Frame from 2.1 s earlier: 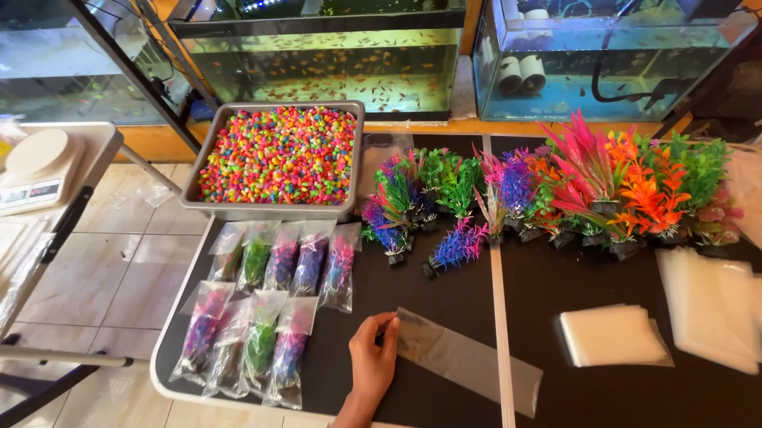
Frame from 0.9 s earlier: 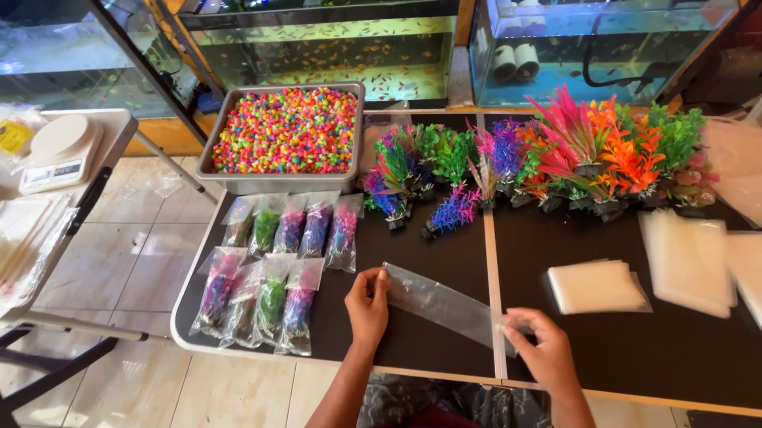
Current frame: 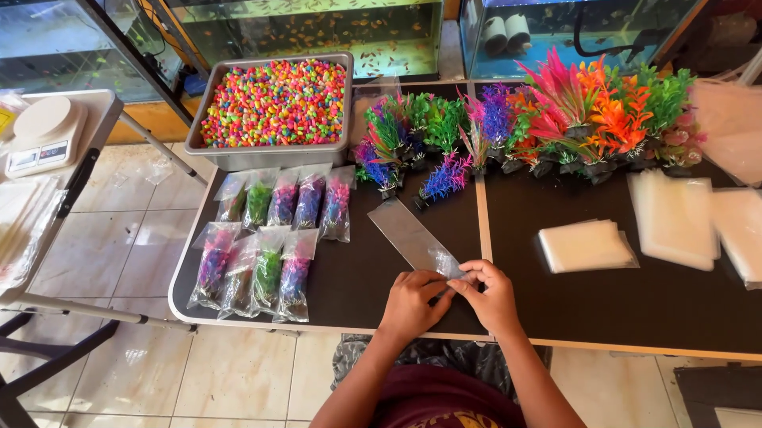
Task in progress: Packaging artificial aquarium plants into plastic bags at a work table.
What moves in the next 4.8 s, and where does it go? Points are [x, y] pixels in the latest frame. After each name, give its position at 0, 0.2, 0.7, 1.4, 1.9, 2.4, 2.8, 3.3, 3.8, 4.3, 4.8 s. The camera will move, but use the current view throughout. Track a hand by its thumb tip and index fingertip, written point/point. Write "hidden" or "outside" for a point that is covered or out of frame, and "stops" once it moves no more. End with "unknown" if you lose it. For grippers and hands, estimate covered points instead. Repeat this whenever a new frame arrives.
long clear plastic bag: [416, 243] [416, 242] [416, 240] [422, 243] [420, 247] [410, 250] [406, 262] [408, 259] [408, 266] [399, 268] [393, 268]
left hand: [455, 290]/[446, 290] [450, 287]/[447, 287] [436, 276]/[432, 277] [443, 284]/[429, 277] [441, 286]/[441, 282] [428, 264]/[423, 257] [421, 261]/[416, 252] [422, 259]/[416, 244] [376, 247]/[375, 233] [348, 243]/[345, 233] [324, 243]/[328, 235]
right hand: [450, 281]/[459, 271] [449, 283]/[461, 271] [449, 281]/[447, 288] [459, 283]/[451, 276] [462, 289]/[454, 284] [457, 283]/[452, 279] [460, 284]/[451, 277] [448, 292]/[444, 272] [451, 298]/[445, 268] [444, 300]/[443, 271] [445, 301]/[442, 272]

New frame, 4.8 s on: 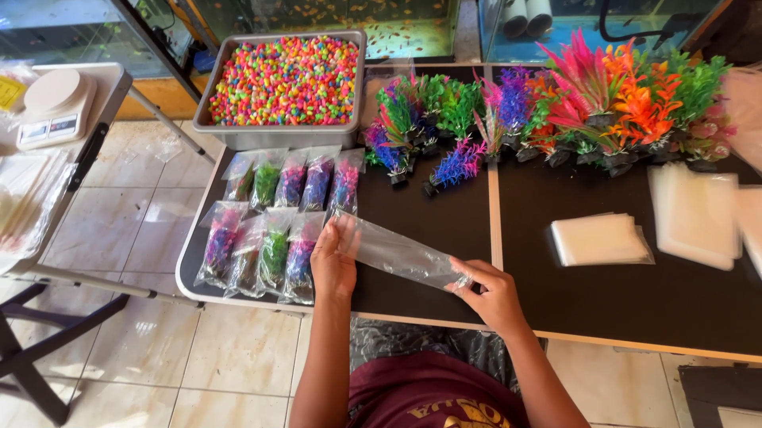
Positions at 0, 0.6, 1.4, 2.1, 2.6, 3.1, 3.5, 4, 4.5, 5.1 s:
long clear plastic bag: [399, 253] [403, 258] [417, 254] [415, 243] [430, 239] [411, 243] stops
blue and pink artificial plant: [455, 166] [455, 166] [455, 166] [455, 166] [455, 167] [453, 190] [461, 230] [460, 253] stops
left hand: [330, 226]/[334, 218] [342, 235]/[325, 222] [356, 241]/[338, 220] [417, 208]/[405, 185] [443, 193]/[435, 174] [442, 219]/[435, 199] [450, 259]/[442, 226] [459, 283]/[447, 263] [444, 265]/[442, 264] [432, 264]/[432, 266]
right hand: [450, 288]/[449, 259] [459, 282]/[456, 263] [488, 275]/[487, 247] [486, 257]/[487, 257] [491, 254]/[490, 253] [500, 241]/[501, 236] [457, 267]/[480, 238] [458, 272]/[473, 247] [471, 275]/[477, 261] [482, 254]/[486, 255]

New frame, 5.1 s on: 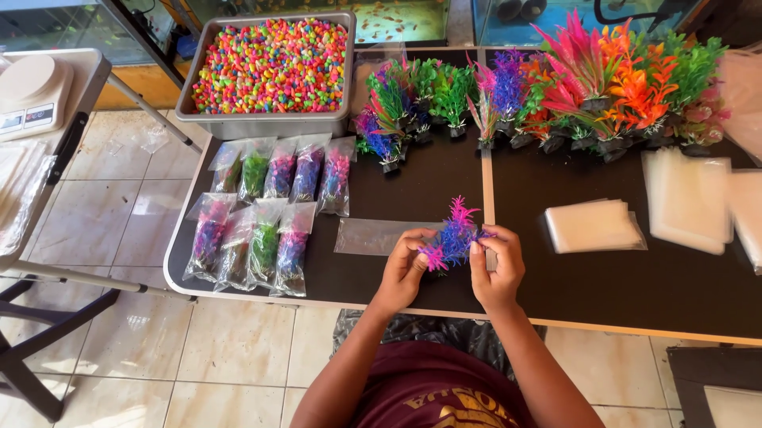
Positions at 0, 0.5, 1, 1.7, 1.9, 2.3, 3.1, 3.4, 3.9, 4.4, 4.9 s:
blue and pink artificial plant: [452, 240] [441, 248] [437, 247] [434, 259] [440, 268] [439, 262] [436, 254] [433, 256] [450, 238] [445, 231] [449, 244]
left hand: [426, 253]/[426, 255] [454, 290]/[431, 240] [438, 261]/[429, 245] [419, 253]/[422, 252] [431, 261]/[434, 260] [415, 250]/[418, 245] [346, 268]/[377, 231] [357, 266]/[392, 224] [446, 278]/[427, 224] [439, 262]/[414, 214] [429, 259]/[436, 230]
right hand: [476, 242]/[480, 243] [460, 260]/[462, 252] [454, 263]/[462, 236] [481, 271]/[473, 237] [452, 264]/[445, 239] [461, 253]/[455, 243] [493, 243]/[475, 217] [433, 297]/[464, 213] [448, 263]/[477, 208] [453, 263]/[484, 208] [453, 260]/[476, 219]

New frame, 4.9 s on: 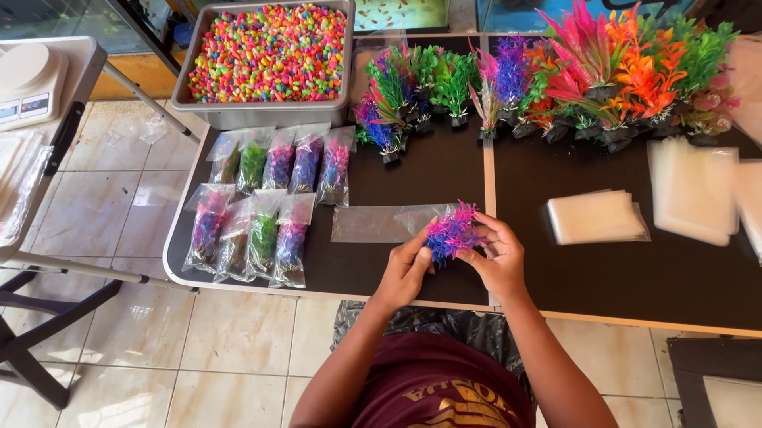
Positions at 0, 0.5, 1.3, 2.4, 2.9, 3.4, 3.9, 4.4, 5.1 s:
blue and pink artificial plant: [450, 235] [449, 244] [446, 253] [503, 226] [498, 232] [483, 235] [479, 236] [479, 239] [473, 245]
left hand: [430, 251]/[437, 221] [434, 256]/[434, 225] [418, 245]/[415, 219] [448, 251]/[446, 206] [445, 247]/[444, 206] [449, 255]/[452, 213] [453, 252]/[452, 214] [459, 254]/[459, 218] [463, 253]/[463, 231]
right hand: [454, 251]/[478, 210] [426, 283]/[449, 256] [445, 258]/[451, 240] [515, 231]/[516, 214] [509, 236]/[506, 220] [497, 240]/[494, 224] [495, 240]/[489, 227] [490, 240]/[486, 232] [482, 244]/[477, 237]

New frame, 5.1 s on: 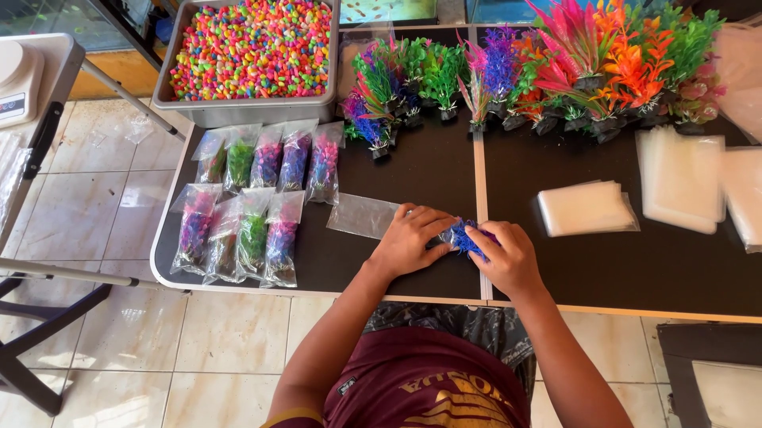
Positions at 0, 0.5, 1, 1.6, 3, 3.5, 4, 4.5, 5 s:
long clear plastic bag: [394, 224] [397, 224] [394, 223] [398, 223] [393, 230] [396, 228] [435, 178] [429, 176] [430, 185]
left hand: [453, 246]/[453, 224] [460, 255]/[461, 225] [455, 254]/[457, 224] [463, 258]/[464, 224] [452, 249]/[452, 224] [461, 254]/[461, 230] [461, 237]/[459, 227] [452, 229]/[453, 228] [446, 226]/[444, 227]
right hand: [473, 236]/[467, 230] [467, 240]/[461, 232] [464, 245]/[462, 237] [461, 243]/[454, 233] [465, 242]/[455, 238] [465, 242]/[457, 225] [472, 235]/[483, 223] [465, 236]/[467, 227] [464, 235]/[459, 229]

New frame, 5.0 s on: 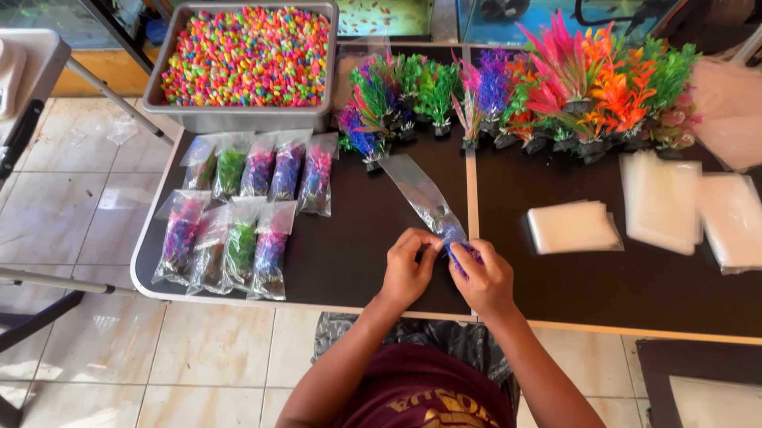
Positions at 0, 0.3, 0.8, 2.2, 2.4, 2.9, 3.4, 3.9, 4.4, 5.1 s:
long clear plastic bag: [424, 200] [423, 197] [428, 184] [450, 190] [473, 192] [455, 197] [434, 184] [442, 174] [450, 181] [477, 190]
blue and pink artificial plant: [456, 244] [460, 239] [465, 245] [442, 253] stops
left hand: [439, 241]/[438, 242] [447, 248]/[445, 249] [449, 252]/[442, 235] [447, 262]/[438, 217] [442, 258]/[433, 214] [442, 256]/[431, 216] [452, 272]/[423, 214] [435, 255]/[434, 221] [443, 257]/[423, 218] [441, 252]/[443, 236]
right hand: [456, 250]/[451, 244] [463, 247]/[461, 242] [459, 249]/[472, 238] [459, 256]/[456, 256] [453, 263]/[450, 261] [454, 262]/[453, 255] [459, 254]/[456, 245] [459, 251]/[457, 245] [458, 252]/[456, 253] [453, 250]/[455, 242]

